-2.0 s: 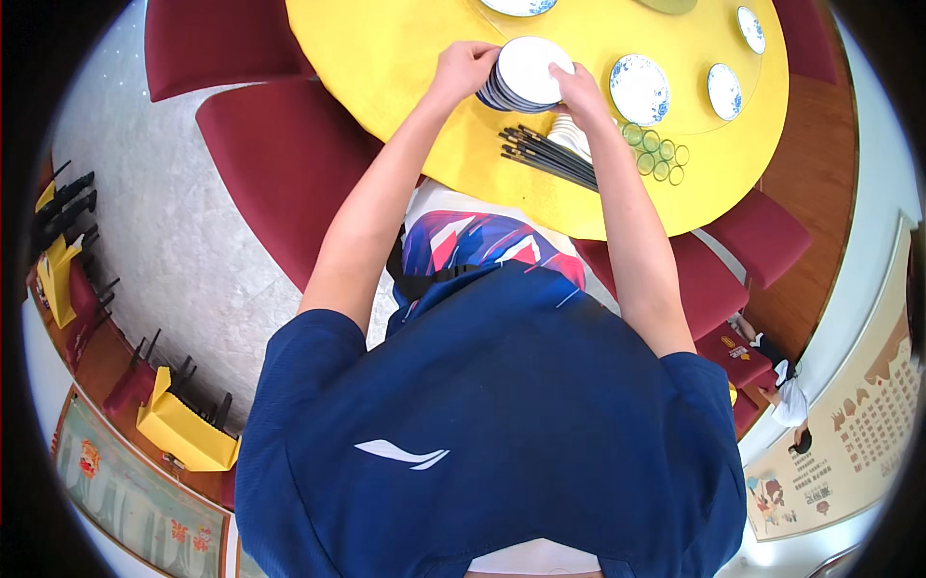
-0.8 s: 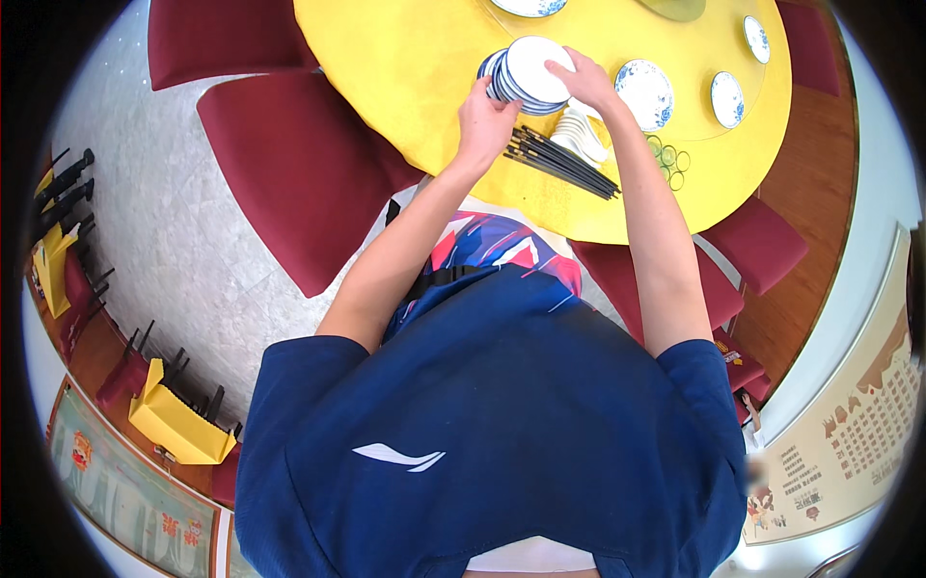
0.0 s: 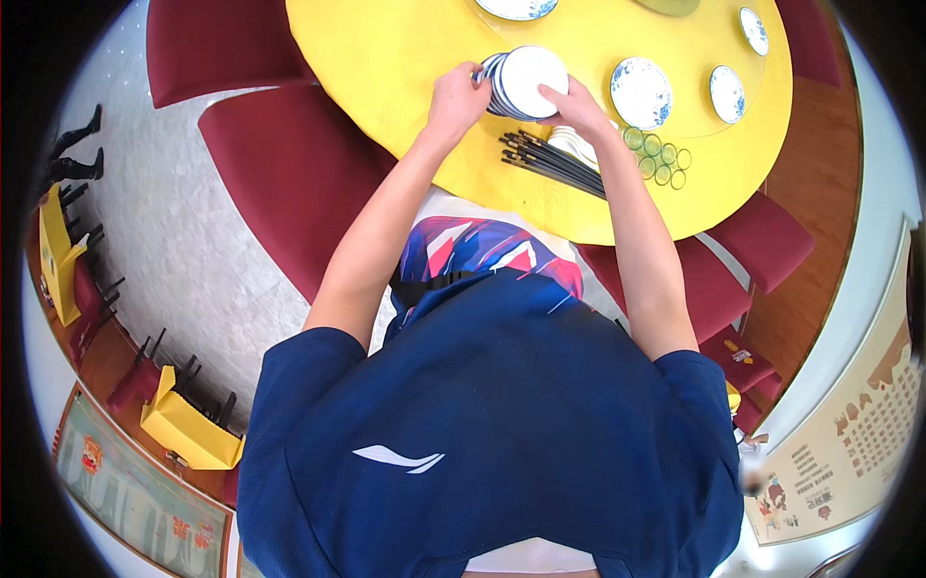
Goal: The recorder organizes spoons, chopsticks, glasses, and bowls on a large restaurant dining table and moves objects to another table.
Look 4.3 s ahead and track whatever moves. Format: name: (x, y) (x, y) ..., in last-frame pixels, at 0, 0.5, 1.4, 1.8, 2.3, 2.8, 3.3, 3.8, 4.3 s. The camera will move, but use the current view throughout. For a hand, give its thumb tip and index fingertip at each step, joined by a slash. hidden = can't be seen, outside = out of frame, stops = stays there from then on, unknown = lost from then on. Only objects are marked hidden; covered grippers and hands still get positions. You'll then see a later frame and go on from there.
stack of blue-rimmed white bowls: (525, 84) (560, 79) (514, 87) (511, 87) (518, 106) (525, 92) (522, 90) (521, 88) (515, 84)
blue-rimmed white bowl: (492, 75) (491, 66) (440, 50) (452, 38) (544, 71) (533, 80) stops
left hand: (486, 80)/(479, 75) (464, 61)/(460, 52) (416, 62)/(408, 57) (427, 48)/(418, 41) (514, 56)/(508, 42) (509, 68)/(508, 47) (509, 66)/(512, 50) (505, 65)/(511, 46) (500, 76)/(496, 56)
right hand: (538, 86)/(541, 77) (571, 81)/(569, 75) (531, 82)/(538, 70) (524, 79)/(534, 69) (580, 68)/(567, 67) (546, 87)/(543, 92) (538, 84)/(534, 78) (533, 72)/(534, 73) (550, 75)/(561, 74)

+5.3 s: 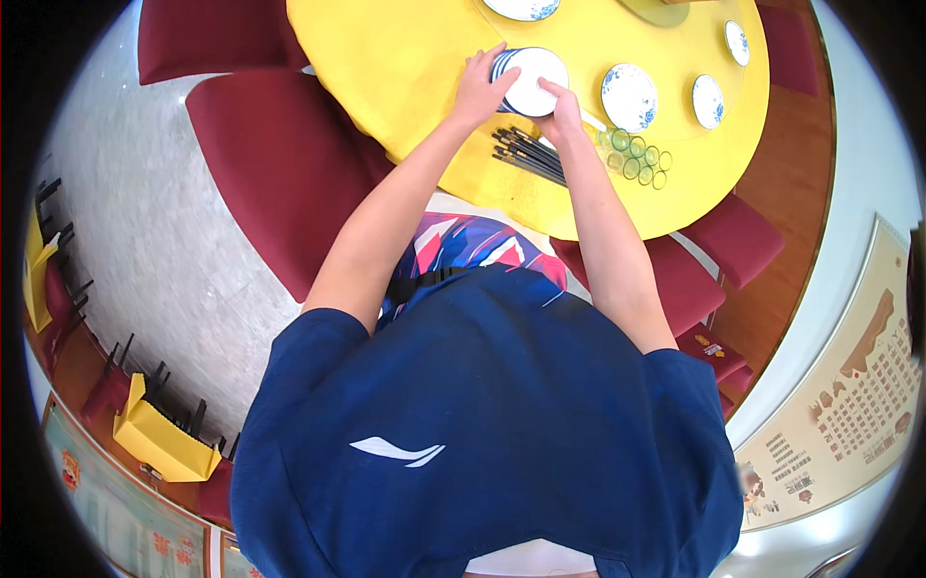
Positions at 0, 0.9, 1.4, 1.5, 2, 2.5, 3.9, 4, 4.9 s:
blue floral plate: (629, 98) (629, 98) (629, 98) (629, 98) (596, 85) (609, 76) (641, 189) (641, 193) hidden
blue floral plate: (708, 101) (708, 101) (708, 101) (708, 101) (708, 101) (708, 101) (705, 160) (703, 180) (675, 201)
left hand: (517, 70)/(505, 49) (481, 49)/(481, 46) (434, 140)/(440, 149) (500, 145)/(496, 154) (574, 60)/(558, 51) (581, 52)/(572, 45) (621, 192)/(612, 186) (623, 192)/(613, 185) (649, 142)/(643, 138)
right hand: (539, 76)/(533, 70) (544, 88)/(554, 88) (665, 196)/(657, 192) (670, 187)/(663, 184) (674, 148)/(666, 146) (662, 120)/(653, 123) (699, 160)/(696, 160) (695, 181)/(692, 182) (660, 194)/(660, 196)

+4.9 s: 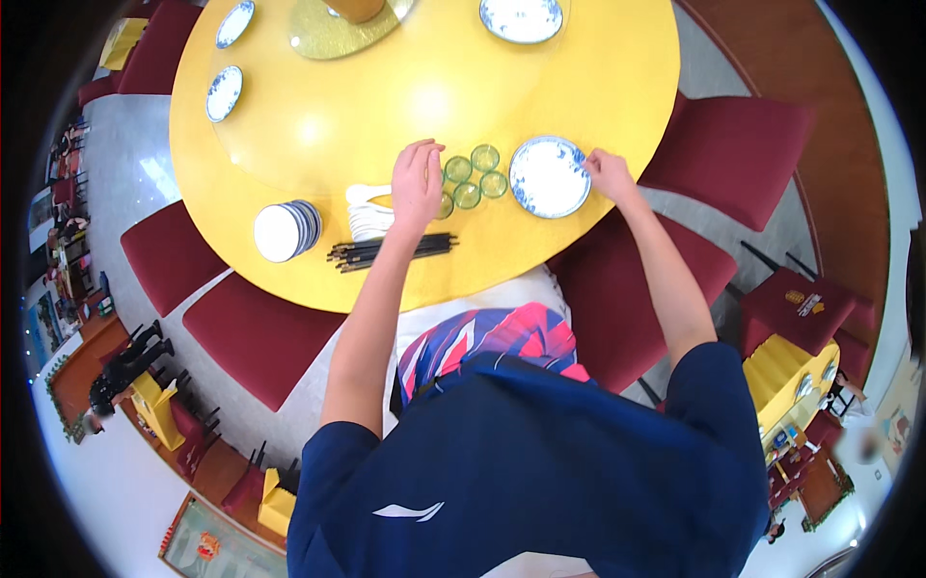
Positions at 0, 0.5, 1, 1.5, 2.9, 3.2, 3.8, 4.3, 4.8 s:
blue floral plate: (521, 16) (521, 16) (490, 55) (540, 140) (552, 177) (552, 177) hidden hidden hidden
blue floral plate: hidden hidden outside outside (436, 103) (474, 101) (547, 178) (542, 177) (540, 184)
blue floral plate: hidden hidden hidden hidden (508, 19) (508, 19) (508, 19) (508, 19) (426, 112)
glass lazy Susan: (365, 58) (368, 51) (363, 65) (365, 70) (357, 74) (360, 75) (365, 76) (361, 76) (368, 70)
left hand: (435, 151)/(437, 148) (415, 149)/(407, 132) (391, 155)/(378, 144) (361, 150)/(334, 152) (410, 156)/(391, 144) (406, 156)/(395, 147) (406, 136)/(389, 123) (370, 156)/(354, 150) (402, 127)/(397, 125)
right hand: (584, 163)/(590, 164) (565, 115)/(581, 108) (535, 52)/(543, 58) (582, 133)/(582, 134) (499, 90)/(510, 95) (541, 96)/(545, 99) (593, 177)/(594, 180) (583, 160)/(601, 163) (541, 130)/(546, 129)

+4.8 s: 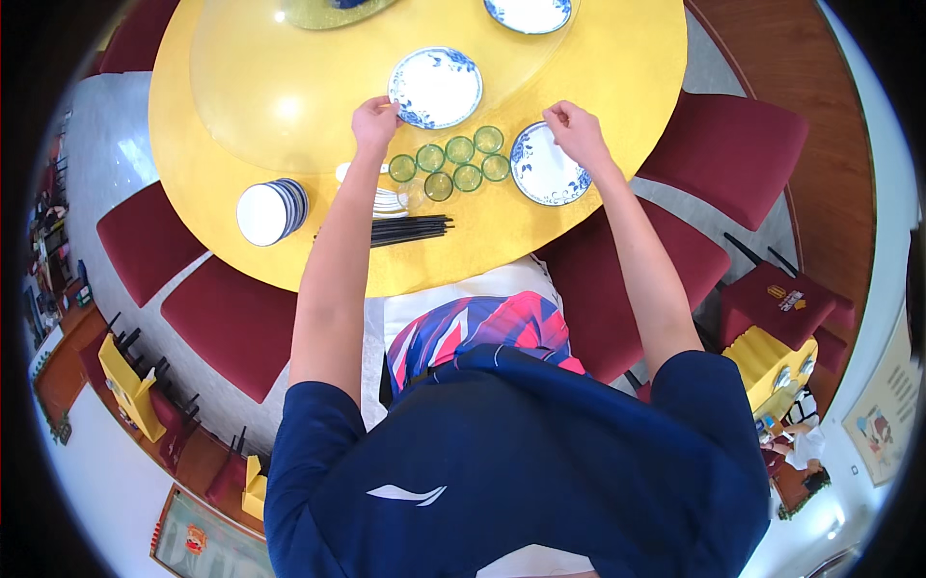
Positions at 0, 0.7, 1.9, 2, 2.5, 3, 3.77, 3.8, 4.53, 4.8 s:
blue floral plate: (435, 88) (555, 126) (558, 185) (558, 185) hidden hidden hidden hidden hidden hidden
blue floral plate: (528, 9) (528, 9) (549, 112) (560, 140) (558, 160) (553, 162) (553, 164) (553, 164) hidden hidden
blue floral plate: hidden hidden (540, 17) (540, 17) (540, 17) (540, 17) (531, 75) (549, 85) (567, 166) (564, 165)
left hand: (397, 103)/(390, 101) (489, 98)/(488, 102) (502, 108)/(497, 108) (521, 124)/(516, 122) (523, 140)/(515, 139) (516, 99)/(500, 107) (486, 93)/(484, 100) (497, 101)/(493, 108) (515, 170)/(506, 174) (513, 163)/(500, 167)
right hand: (544, 114)/(549, 113) (587, 141)/(582, 144) (594, 166)/(604, 176) (602, 153)/(603, 169) (597, 157)/(601, 167) (591, 158)/(597, 169) (600, 152)/(607, 161) (604, 150)/(606, 157) (587, 169)/(596, 178) (582, 172)/(593, 179)

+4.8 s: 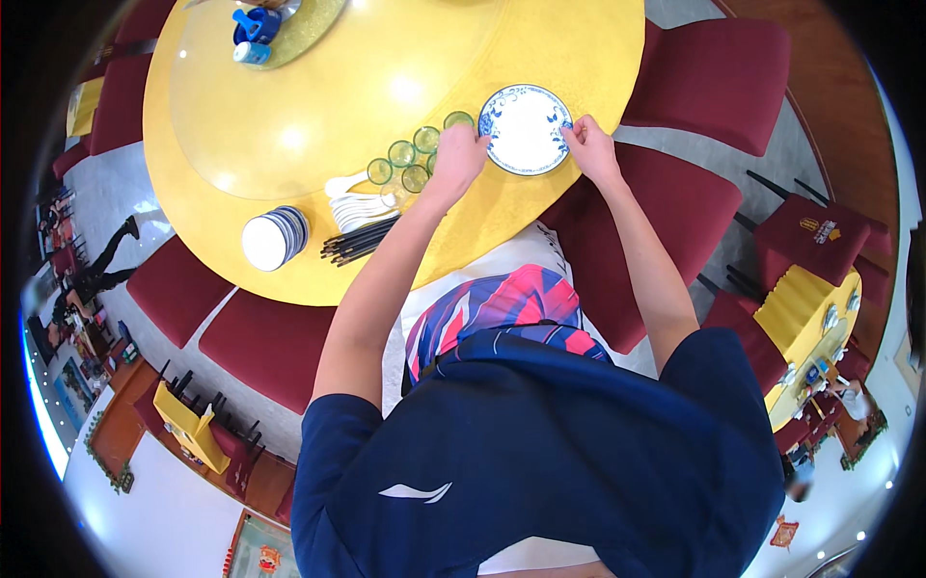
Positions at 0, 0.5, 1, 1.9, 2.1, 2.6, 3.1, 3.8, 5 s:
blue floral plate: hidden outside outside (383, 97) (384, 98) (518, 119) (522, 124) stops
glass lazy Susan: (320, 65) (320, 65) (311, 45) stops
left hand: (488, 141)/(477, 147) (462, 94)/(448, 96) (404, 119)/(398, 97) (348, 122)/(346, 123) (345, 124)/(345, 122) (470, 121)/(466, 117) (477, 122)/(471, 119) (440, 177)/(446, 161) (250, 340)/(244, 336)
right hand: (563, 132)/(576, 136) (568, 134)/(583, 139) (515, 43)/(526, 42) (409, 73)/(415, 70) (419, 78)/(424, 74) (561, 127)/(568, 121) (564, 129)/(573, 126) (577, 147)/(582, 131) (305, 349)/(315, 362)

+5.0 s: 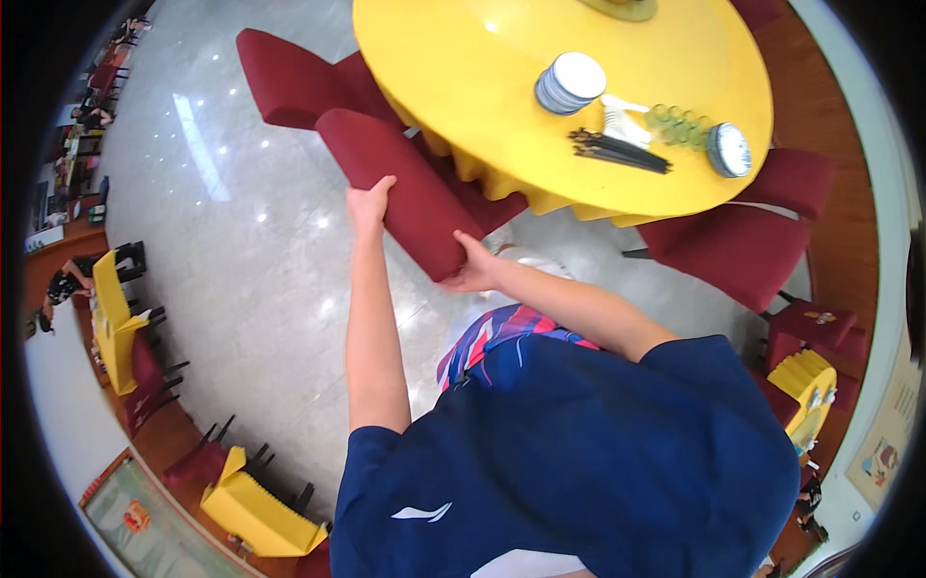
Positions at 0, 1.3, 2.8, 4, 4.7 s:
burgundy covered dining chair: (405, 192) (337, 259) (338, 250) (361, 234) (362, 193)
left hand: (389, 176)/(365, 177) (324, 237)/(312, 223) (337, 228)/(316, 221) (310, 211)/(308, 200) (524, 181)/(531, 168)
right hand: (454, 229)/(434, 261) (387, 290)/(391, 295) (415, 283)/(413, 288) (373, 280)/(388, 261) (580, 224)/(568, 225)

